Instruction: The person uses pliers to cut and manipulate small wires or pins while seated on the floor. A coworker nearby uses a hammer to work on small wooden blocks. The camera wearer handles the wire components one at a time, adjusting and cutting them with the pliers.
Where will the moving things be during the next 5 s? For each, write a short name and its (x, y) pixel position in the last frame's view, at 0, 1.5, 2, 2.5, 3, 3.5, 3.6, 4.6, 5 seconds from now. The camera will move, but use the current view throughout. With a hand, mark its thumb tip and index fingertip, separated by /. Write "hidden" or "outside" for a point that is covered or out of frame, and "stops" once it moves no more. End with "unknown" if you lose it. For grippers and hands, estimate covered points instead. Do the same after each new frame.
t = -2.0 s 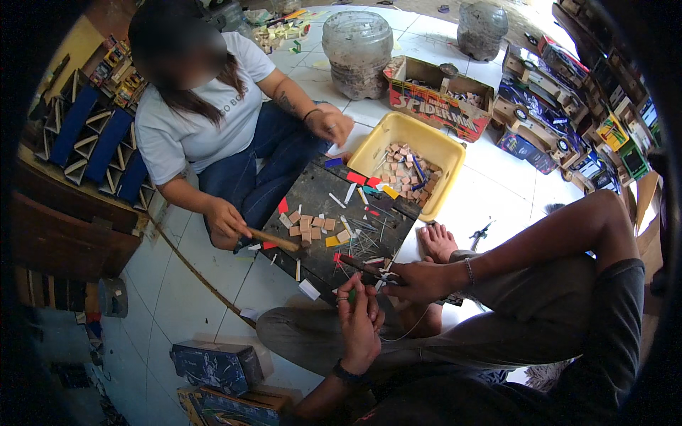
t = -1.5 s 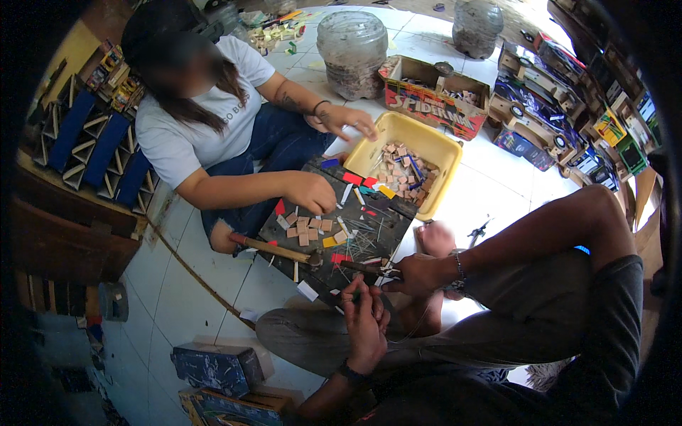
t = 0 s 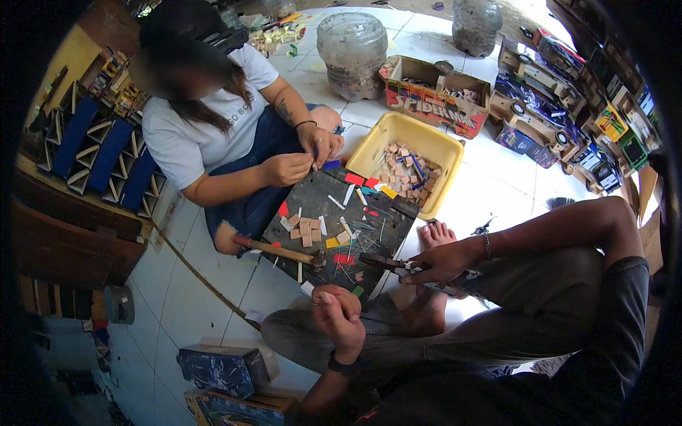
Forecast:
metal cutting pliers: (399, 266) (401, 263) (405, 245) (392, 252) (383, 255) stops
long thin curved wire: hidden (424, 305) (413, 301) (403, 309) (392, 317) (395, 319) stops
left hand: (323, 302)/(342, 288) (356, 301)/(360, 266) (334, 271)/(330, 256) (335, 272)/(333, 255) (362, 280)/(362, 267) (365, 278)/(368, 267) stops
right hand: (407, 283)/(412, 276) (412, 266)/(416, 240) (423, 269)/(409, 253) (413, 266)/(405, 258) (411, 277)/(405, 266) (407, 277)/(404, 265) (408, 277)/(403, 263) (409, 280)/(392, 260) (410, 279)/(390, 257)

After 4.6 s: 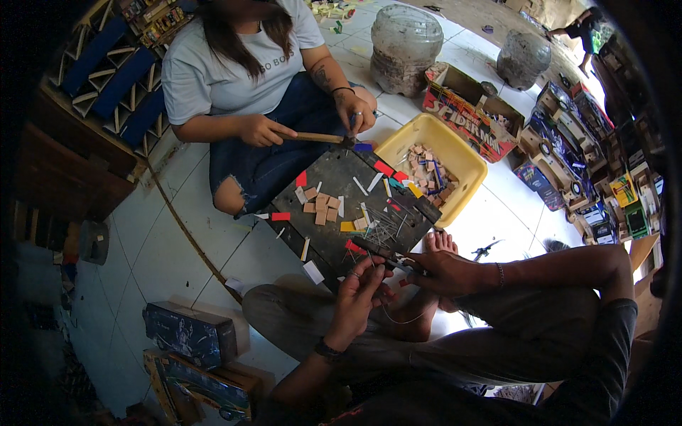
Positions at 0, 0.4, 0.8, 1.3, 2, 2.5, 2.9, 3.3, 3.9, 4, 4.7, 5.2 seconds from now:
long thin curved wire: (396, 322) (397, 323) (397, 322) (396, 321) (396, 321) (395, 318) (394, 312) (401, 310) stops
left hand: (379, 271)/(382, 261) (379, 271)/(383, 260) (379, 271)/(382, 260) (377, 269)/(382, 259) (377, 269)/(380, 260) (369, 266)/(377, 262) (351, 267)/(360, 256) (368, 270)/(375, 261) (373, 270)/(376, 263) stops
right hand: (413, 282)/(400, 258) (414, 282)/(398, 255) (416, 282)/(401, 249) (422, 278)/(417, 260) (411, 267)/(406, 259) (409, 268)/(414, 259) (415, 280)/(412, 271) (420, 287)/(413, 279) (413, 289)/(406, 269) (411, 292)/(404, 273) (410, 294)/(407, 281) (409, 284)/(414, 269)

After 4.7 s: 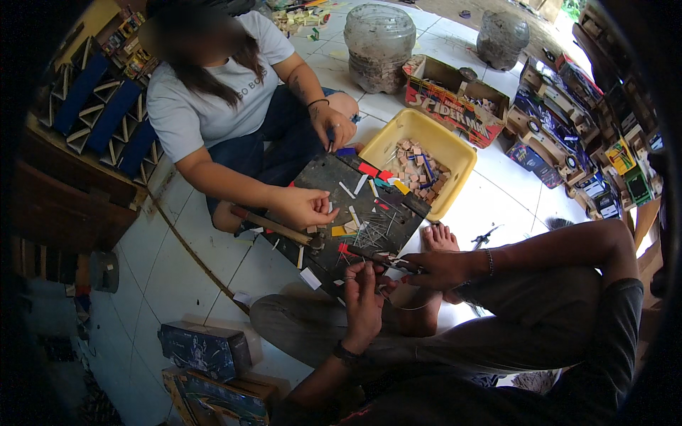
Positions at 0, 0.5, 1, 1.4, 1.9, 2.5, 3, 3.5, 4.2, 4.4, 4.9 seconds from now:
metal cutting pliers: (388, 261) (386, 259) (385, 256) (384, 242) (390, 244) (397, 255) (392, 255) (394, 257) (391, 254) (403, 245) (402, 254)
long thin curved wire: (403, 308) (403, 310) (405, 306) (410, 305) (419, 298) (422, 292) (422, 293) (422, 293) (421, 289) (418, 284) (416, 290)
left hand: (368, 269)/(370, 264) (368, 269)/(370, 264) (364, 274)/(365, 263) (376, 286)/(371, 268) (383, 284)/(390, 274) (390, 270)/(398, 267) (389, 269)/(396, 266) (390, 270)/(398, 266) (387, 273)/(392, 265) (394, 276)/(399, 267) (378, 268)/(387, 267)
right hand: (408, 291)/(405, 277) (406, 280)/(411, 265) (402, 274)/(408, 258) (403, 255)/(407, 237) (407, 265)/(415, 256) (418, 279)/(416, 268) (418, 278)/(413, 262) (418, 278)/(417, 259) (407, 273)/(415, 258) (419, 267)/(424, 257) (421, 273)/(419, 262)

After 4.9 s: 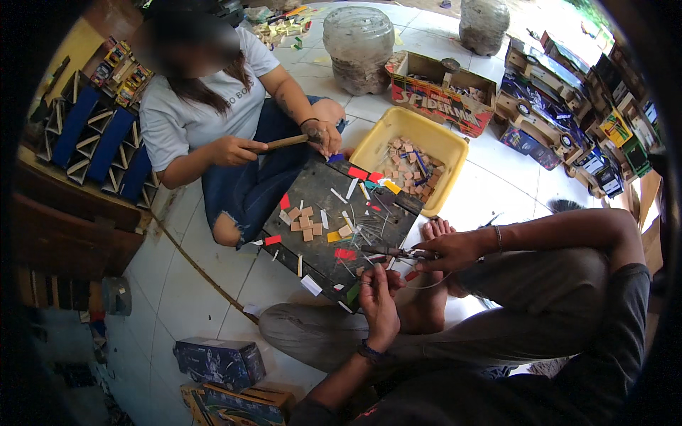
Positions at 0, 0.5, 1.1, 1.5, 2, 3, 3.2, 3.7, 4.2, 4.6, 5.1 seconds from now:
metal cutting pliers: (401, 253) (400, 253) (387, 246) (389, 253) (391, 254) (379, 245) (392, 240) (396, 258) (394, 258) (394, 258) (387, 258)
right hand: (420, 271)/(419, 259) (420, 271)/(419, 258) (406, 264)/(403, 246) (408, 272)/(403, 255) (409, 270)/(411, 257) (397, 258)/(407, 244) (402, 260)/(411, 253) (414, 277)/(413, 260) (411, 276)/(412, 259) (412, 273)/(407, 259) (405, 273)/(410, 259)

